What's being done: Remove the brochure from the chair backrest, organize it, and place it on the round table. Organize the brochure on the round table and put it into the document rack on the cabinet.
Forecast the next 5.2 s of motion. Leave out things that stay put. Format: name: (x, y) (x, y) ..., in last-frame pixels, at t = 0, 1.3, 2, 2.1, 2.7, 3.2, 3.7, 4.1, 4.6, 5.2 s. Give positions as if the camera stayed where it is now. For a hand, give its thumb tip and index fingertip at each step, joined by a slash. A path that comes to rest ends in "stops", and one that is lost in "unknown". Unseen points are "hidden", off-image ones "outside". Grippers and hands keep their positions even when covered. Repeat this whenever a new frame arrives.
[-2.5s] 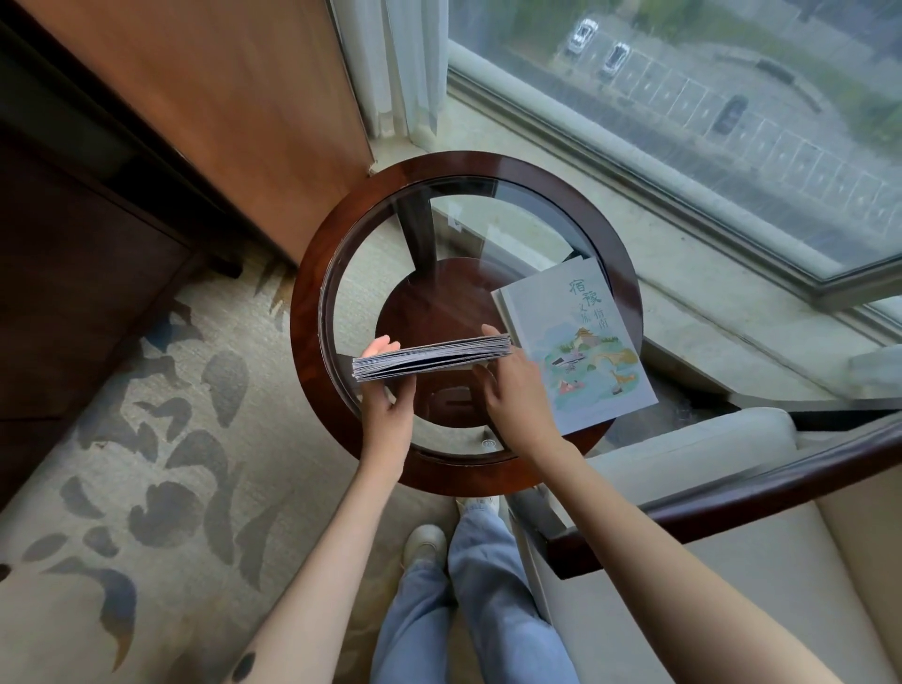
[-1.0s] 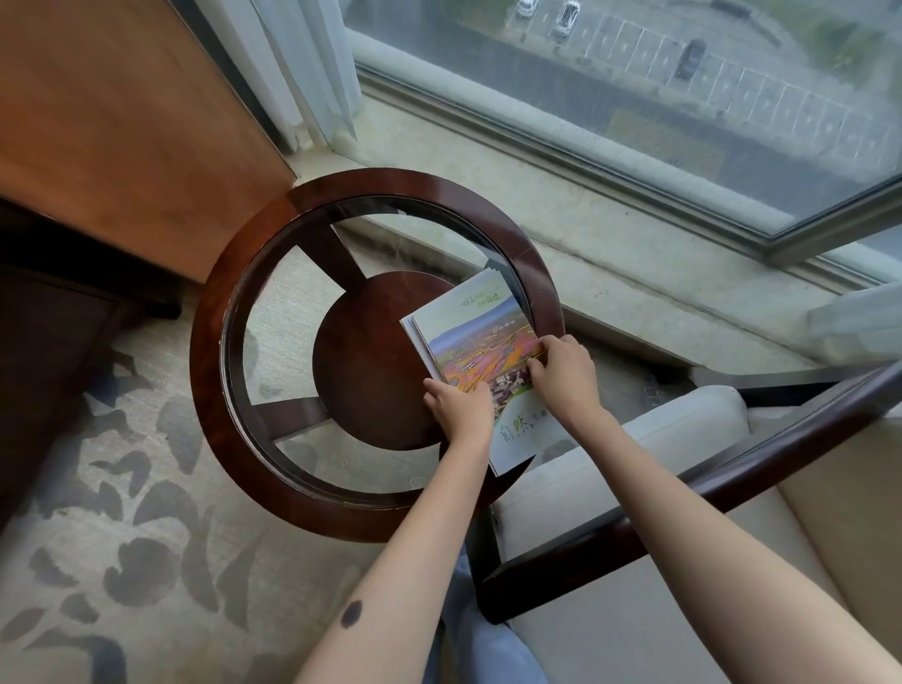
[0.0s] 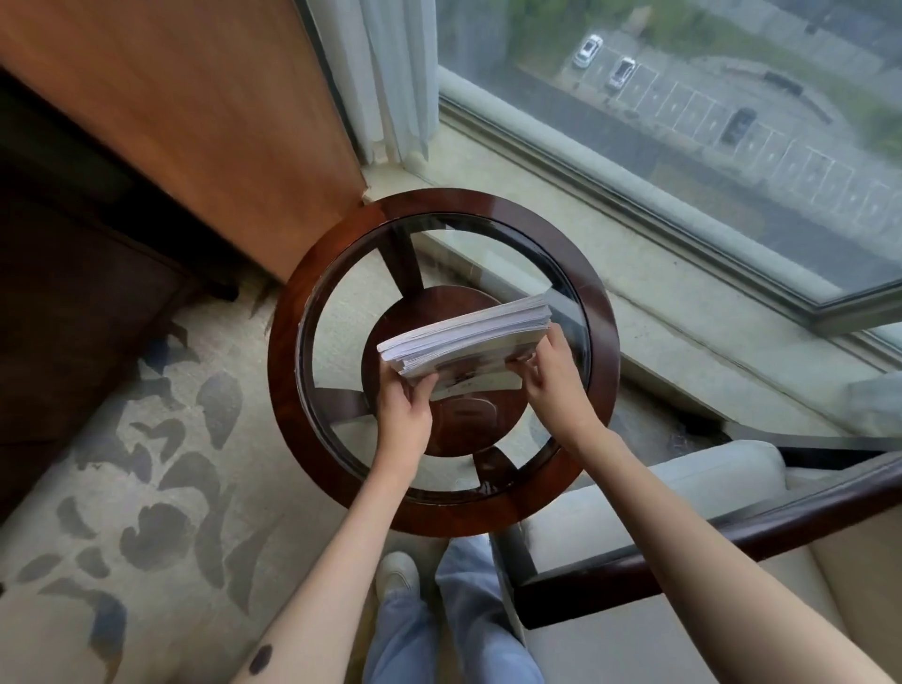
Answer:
stack of landscape photo brochures: (468, 353) outside hidden hidden outside outside outside outside outside outside
stack of white illustrated booklets: (462, 326) outside hidden hidden outside outside outside outside stops
left hand: (432, 376)/(411, 354) (32, 280)/(27, 274) unknown
right hand: (512, 363)/(507, 335) (214, 257)/(205, 274) outside outside outside outside outside outside outside outside

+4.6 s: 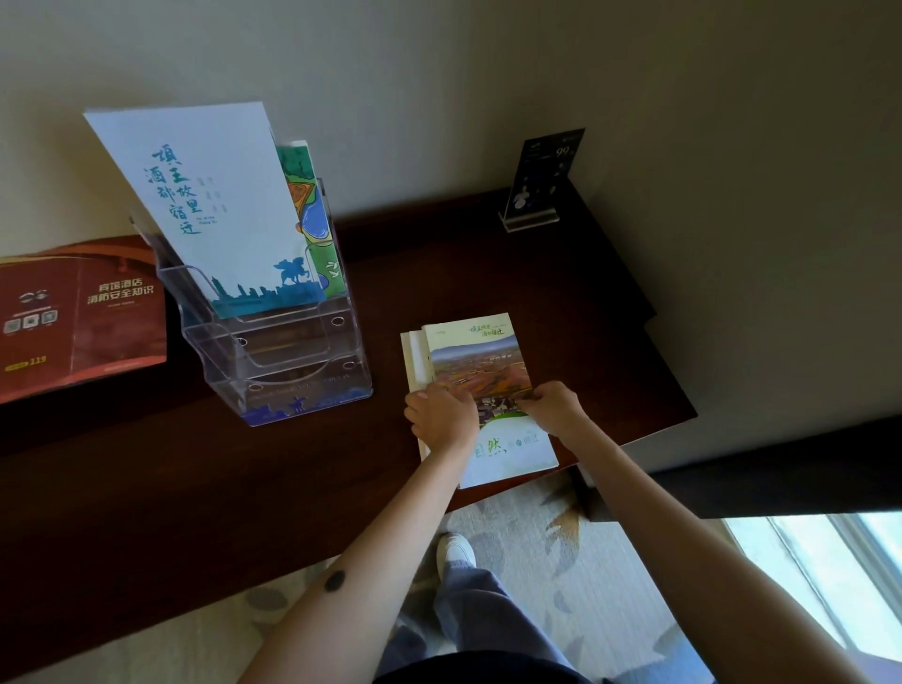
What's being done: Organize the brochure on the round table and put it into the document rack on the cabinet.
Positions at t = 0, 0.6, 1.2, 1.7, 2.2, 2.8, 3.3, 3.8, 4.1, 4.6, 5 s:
stack of landscape photo brochures: (486, 396) (584, 373) (567, 369) stops
stack of white illustrated booklets: (417, 372) (417, 372) (417, 372) (471, 400) (471, 390) (370, 246) (193, 171) (242, 214) (245, 225) (252, 260) (256, 291)
left hand: (452, 387)/(435, 389) (550, 375)/(545, 387) (490, 348)/(472, 332) (432, 384)/(402, 372) (434, 370)/(429, 355) (306, 238)/(296, 207) (100, 166)/(63, 119) (162, 205)/(148, 181) (174, 224)/(164, 197) (186, 258)/(158, 222) (191, 285)/(152, 259)
right hand: (521, 402)/(525, 412) (618, 384)/(611, 387) (560, 361)/(556, 368) (509, 387)/(514, 377) (497, 367)/(501, 362) (428, 221)/(426, 220) (274, 150)/(278, 155) (303, 203)/(307, 203) (306, 215)/(310, 210) (315, 247)/(314, 233) (315, 272)/(316, 261)

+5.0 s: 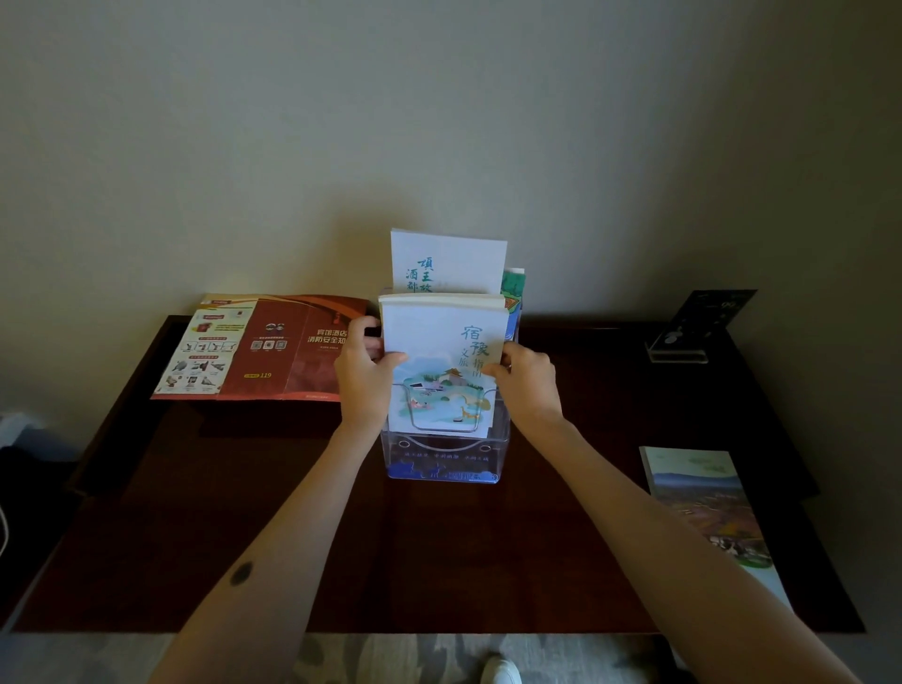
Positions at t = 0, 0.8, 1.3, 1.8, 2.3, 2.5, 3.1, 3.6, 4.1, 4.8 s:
stack of landscape photo brochures: (715, 525) (715, 525) (715, 525) (729, 532) (732, 540) (724, 548) (587, 464) (477, 484) (435, 364) (429, 406)
left hand: (403, 353)/(384, 328) (390, 340)/(384, 335) (574, 437)/(576, 421) (669, 522)/(641, 500) (675, 529)/(648, 520) (664, 533)/(674, 521) (513, 450)/(517, 436) (417, 465)/(420, 455) (383, 347)/(383, 335) (384, 392)/(384, 386)
right hand: (492, 365)/(492, 355) (497, 354)/(500, 357) (661, 402)/(668, 386) (768, 556)/(778, 538) (774, 581)/(766, 560) (757, 578)/(745, 572) (615, 480)/(606, 470) (531, 477)/(526, 478) (507, 357)/(502, 356) (488, 408)/(487, 405)

